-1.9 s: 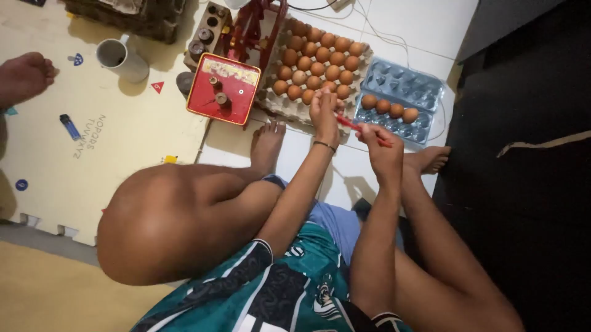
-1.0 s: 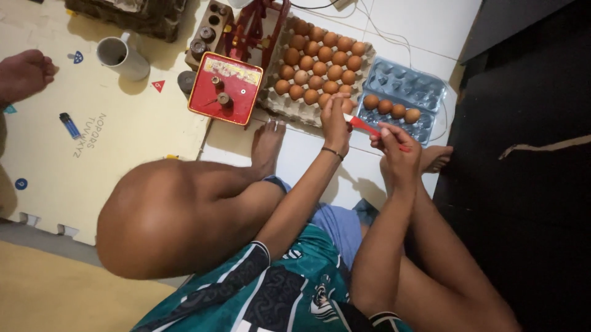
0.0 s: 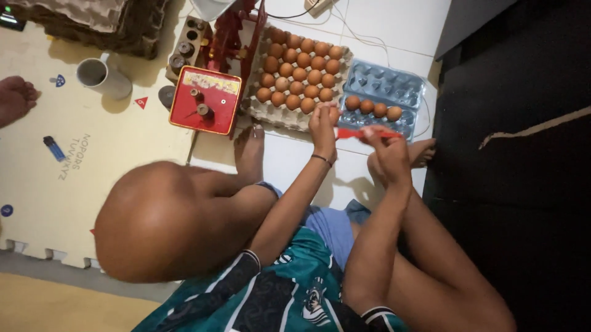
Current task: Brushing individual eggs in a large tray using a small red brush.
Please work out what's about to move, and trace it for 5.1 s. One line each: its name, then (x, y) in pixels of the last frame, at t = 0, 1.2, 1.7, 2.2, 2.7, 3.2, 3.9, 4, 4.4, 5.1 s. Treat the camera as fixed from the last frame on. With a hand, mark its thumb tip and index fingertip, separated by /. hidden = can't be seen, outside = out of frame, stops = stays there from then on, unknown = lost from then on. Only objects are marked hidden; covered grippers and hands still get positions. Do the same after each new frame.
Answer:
small red brush: (365, 134) (366, 122) (361, 134) (366, 125) (364, 127) (369, 133) (368, 126) (365, 136) (367, 127) (367, 132)
right hand: (365, 131)/(364, 128) (373, 121)/(369, 117) (358, 130)/(354, 129) (372, 122)/(366, 119) (367, 124)/(363, 119) (370, 130)/(366, 124) (371, 124)/(365, 120) (363, 133)/(360, 130) (368, 124)/(364, 119) (366, 131)/(364, 128)

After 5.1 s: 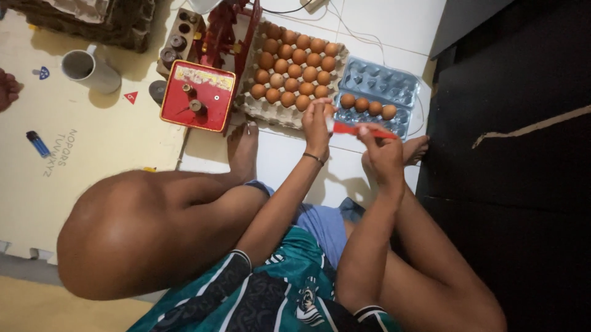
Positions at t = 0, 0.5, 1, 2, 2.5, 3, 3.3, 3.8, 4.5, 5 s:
small red brush: (361, 131) (361, 127) (360, 135) (379, 129) (361, 127) (358, 128) (358, 132) (360, 125) (357, 130) (351, 133)
left hand: (323, 102)/(331, 99) (321, 102)/(330, 99) (322, 102)/(329, 99) (344, 102)/(346, 94) (320, 93)/(326, 93) (319, 94)/(328, 94) stops
right hand: (361, 130)/(358, 126) (362, 126)/(358, 123) (357, 131)/(354, 129) (384, 124)/(406, 121) (374, 125)/(419, 134) (362, 123)/(355, 127) (358, 127)/(351, 128) (366, 121)/(363, 117) (360, 122)/(354, 121) (349, 127)/(347, 126)

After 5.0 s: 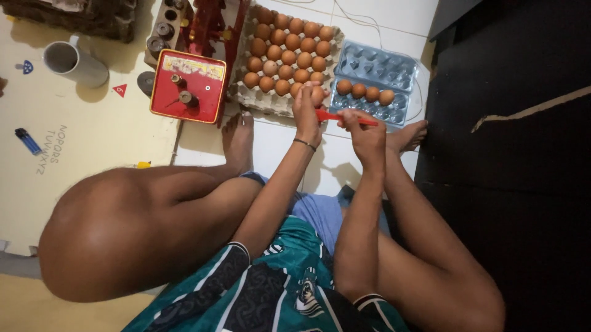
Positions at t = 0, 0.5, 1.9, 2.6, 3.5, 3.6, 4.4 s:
right hand: (342, 112)/(340, 111) (353, 109)/(344, 117) (356, 103)/(343, 109) (351, 103)/(347, 103) (344, 109)/(338, 112) (345, 105)/(342, 105) (355, 103)/(345, 103)

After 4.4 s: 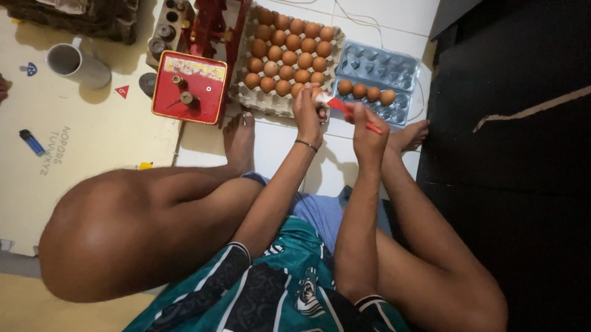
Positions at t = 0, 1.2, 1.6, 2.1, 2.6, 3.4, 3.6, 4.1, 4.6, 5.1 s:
small red brush: (348, 112) (358, 119) (369, 101) (358, 116) (361, 109) (349, 111) (345, 124) (345, 110) (345, 123) (428, 145)
left hand: (309, 85)/(318, 82) (312, 82)/(324, 81) (319, 83)/(330, 81) (321, 80)/(323, 82) (315, 82)/(323, 85) (307, 82)/(326, 88) (301, 82)/(323, 85) (300, 81)/(322, 85) (300, 80)/(319, 85) (295, 82)/(315, 85)
right hand: (356, 104)/(346, 103) (374, 102)/(356, 108) (370, 104)/(368, 94) (375, 107)/(357, 111) (368, 106)/(358, 102) (357, 105)/(346, 107) (347, 112)/(337, 118) (342, 112)/(341, 105) (343, 115)/(337, 118) (383, 118)/(385, 109)

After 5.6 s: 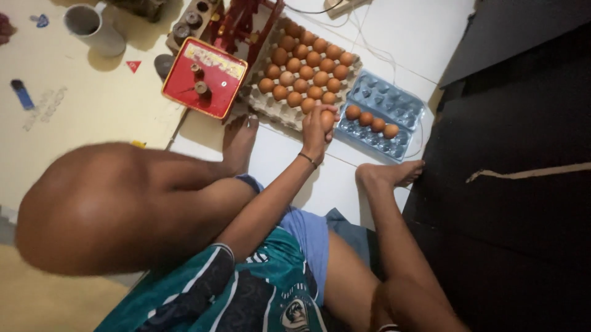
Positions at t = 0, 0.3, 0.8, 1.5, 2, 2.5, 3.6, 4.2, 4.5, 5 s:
small red brush: hidden hidden hidden hidden hidden hidden hidden hidden (438, 260) (361, 113)
left hand: (318, 101)/(334, 109) (317, 103)/(331, 109) (317, 104)/(333, 112) (320, 107)/(334, 114) (321, 107)/(336, 114) (318, 106)/(334, 112) (314, 108)/(326, 113) (313, 108)/(326, 113) (317, 107)/(321, 106) (320, 107)/(327, 110)
right hand: (405, 166)/(413, 167) (407, 166)/(419, 171) (418, 166)/(411, 160) (365, 156)/(411, 164) (404, 173)/(412, 176) (396, 191)/(394, 184) (412, 178)/(406, 181) (409, 174)/(403, 182) (397, 187)/(406, 197) (366, 94)/(355, 111)

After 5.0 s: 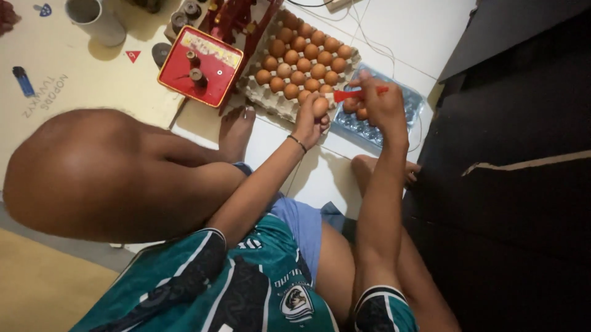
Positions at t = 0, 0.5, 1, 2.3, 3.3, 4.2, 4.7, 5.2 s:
small red brush: (356, 93) (346, 101) (347, 112) (340, 129) (334, 130) (334, 131) (335, 129) (330, 136)
right hand: (361, 73)/(350, 91) (342, 102)/(341, 109) (341, 107)/(340, 105) (331, 129)/(337, 121) (331, 125)/(331, 127) (339, 127)/(334, 128) (334, 123)/(338, 117) (330, 129)/(334, 119)

